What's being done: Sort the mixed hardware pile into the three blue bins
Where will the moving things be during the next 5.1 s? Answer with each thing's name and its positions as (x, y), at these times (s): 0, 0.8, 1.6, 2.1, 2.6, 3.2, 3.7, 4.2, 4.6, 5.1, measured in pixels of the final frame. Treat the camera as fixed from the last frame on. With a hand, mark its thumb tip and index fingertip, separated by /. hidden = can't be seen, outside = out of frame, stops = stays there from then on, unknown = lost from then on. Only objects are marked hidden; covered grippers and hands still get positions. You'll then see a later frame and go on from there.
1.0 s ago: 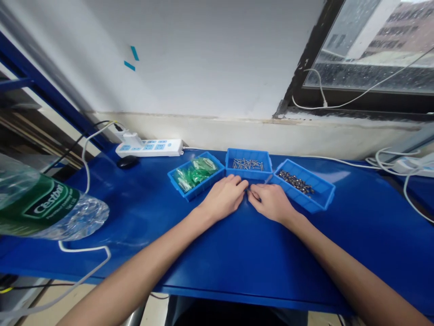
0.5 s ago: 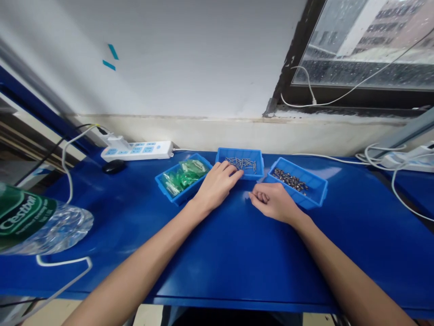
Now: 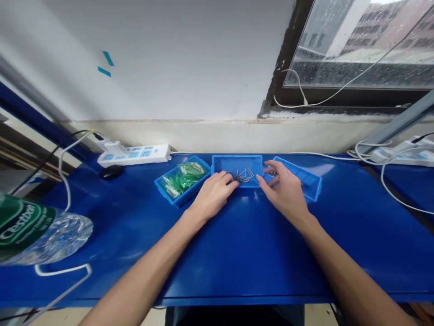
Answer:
blue plastic bin: (237, 170) (237, 174) (238, 185) (238, 157) (236, 161) (234, 153) stops
blue plastic bin: (302, 179) (302, 179) (302, 179) (302, 179) (292, 172) (235, 164) (236, 163) (241, 160) (260, 158) (292, 162)
bunch of long silver screws: (243, 176) (243, 181) (256, 210) (251, 214) stops
bunch of small dark metal fasteners: (273, 173) (273, 173) (273, 173) (273, 173) (290, 170) hidden hidden (244, 180) stops
left hand: (230, 187)/(238, 185) (238, 195)/(240, 192) (244, 208)/(247, 208) (237, 176)/(247, 172) (242, 172)/(251, 167) (251, 188)/(223, 135) (245, 192)/(224, 140) (248, 189)/(229, 134) (273, 187)/(255, 125) (240, 232)/(252, 204)
right hand: (261, 177)/(264, 167) (260, 185)/(260, 172) (264, 191)/(265, 196) (272, 173)/(285, 150) (286, 182)/(293, 152) (255, 196)/(263, 163) (248, 184)/(244, 193) (250, 186)/(246, 196) (252, 193)/(248, 186) (286, 177)/(279, 169)

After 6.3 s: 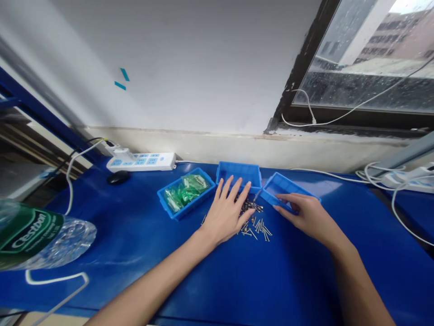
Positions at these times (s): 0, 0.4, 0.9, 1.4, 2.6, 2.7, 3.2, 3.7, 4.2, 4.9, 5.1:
blue plastic bin: (186, 193) (186, 193) (184, 171) (204, 190) (232, 197) (231, 193) (194, 173) (179, 179) (184, 181) (189, 182) (189, 182)
left hand: (254, 211)/(252, 184) (220, 213)/(222, 217) (213, 204)/(215, 204) (216, 210)/(193, 177) (237, 219)/(232, 177) (235, 215)/(229, 174) (200, 179)/(172, 155) (174, 181)/(162, 162) (204, 190)/(215, 182) (240, 236)/(253, 226) (244, 222)/(251, 206)
right hand: (278, 206)/(275, 199) (229, 195)/(219, 189) (208, 182)/(207, 183) (221, 201)/(228, 177) (262, 202)/(261, 197) (262, 201)/(261, 199) (227, 208)/(222, 189) (204, 184)/(201, 187) (219, 210)/(214, 207) (266, 206)/(264, 206) (268, 207)/(264, 205)

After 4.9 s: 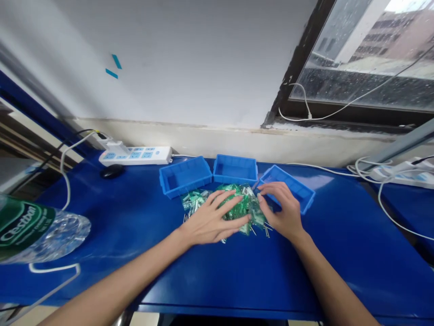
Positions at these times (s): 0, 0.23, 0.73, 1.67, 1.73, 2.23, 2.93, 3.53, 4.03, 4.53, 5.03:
small green plastic packet: hidden hidden (247, 216) (255, 214) (256, 214) (257, 215) (256, 208) (197, 173) (188, 177) (179, 181) (179, 181)
small green plastic packet: hidden hidden hidden hidden hidden hidden hidden hidden hidden (245, 201) (189, 178)
left hand: (236, 227)/(249, 217) (240, 214)/(247, 199) (221, 196)/(227, 187) (228, 262)/(236, 245) (228, 252)/(234, 240) (228, 251)/(235, 218) (238, 207)/(241, 189) (199, 178)/(205, 175) (214, 188)/(219, 184) (236, 207)/(240, 192) (198, 179)/(199, 177)
right hand: (261, 198)/(260, 198) (263, 199)/(260, 197) (246, 218)/(245, 210) (249, 217)/(248, 210) (249, 217)/(249, 209) (248, 222)/(247, 208) (269, 202)/(266, 198) (265, 206)/(258, 196) (275, 215)/(261, 211) (259, 207)/(256, 197) (255, 200)/(251, 194)

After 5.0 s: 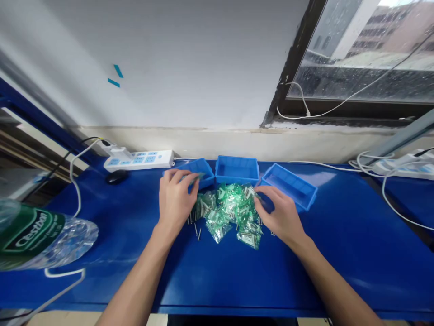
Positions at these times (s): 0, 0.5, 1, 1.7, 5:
small green plastic packet: hidden (251, 194) (259, 191) (241, 198) (187, 181)
left hand: (201, 180)/(201, 178) (217, 190)/(221, 184) (228, 200)/(235, 188) (236, 206)/(235, 194) (225, 199)/(227, 194)
right hand: (258, 199)/(254, 193) (252, 199)/(252, 194) (268, 195)/(268, 190) (250, 206)/(253, 197) unknown

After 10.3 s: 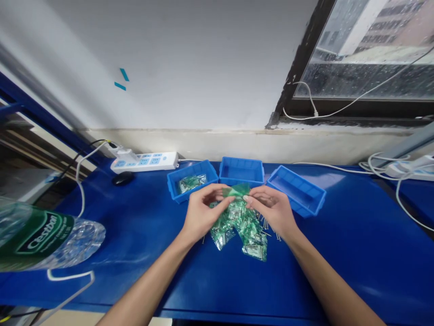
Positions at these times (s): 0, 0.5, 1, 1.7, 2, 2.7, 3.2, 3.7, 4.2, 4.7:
small green plastic packet: (236, 192) (199, 182) (188, 188) (188, 188) (188, 188) hidden hidden hidden hidden hidden
small green plastic packet: hidden hidden (249, 207) (241, 205) (241, 203) (198, 192) (190, 190) hidden hidden hidden
small green plastic packet: (255, 247) (255, 247) (255, 247) (255, 247) (255, 247) (251, 223) (244, 208) (196, 182) (190, 187) (190, 187)
small green plastic packet: hidden hidden hidden hidden hidden hidden hidden (244, 202) (242, 202) (233, 202)
left hand: (231, 197)/(230, 189) (206, 186)/(207, 185) (224, 202)/(224, 193) (239, 218)/(237, 194) (234, 203)/(238, 198) (208, 187)/(208, 181) (243, 218)/(245, 204) (194, 179)/(198, 177) (233, 217)/(236, 198) (241, 209)/(237, 191)
right hand: (247, 198)/(247, 197) (248, 193)/(242, 178) (240, 212)/(242, 202) (253, 209)/(255, 207) (250, 208)/(255, 205) (255, 236)/(253, 217) (254, 211)/(259, 208) (257, 194)/(256, 194) (254, 199)/(251, 195) (247, 210)/(242, 195)

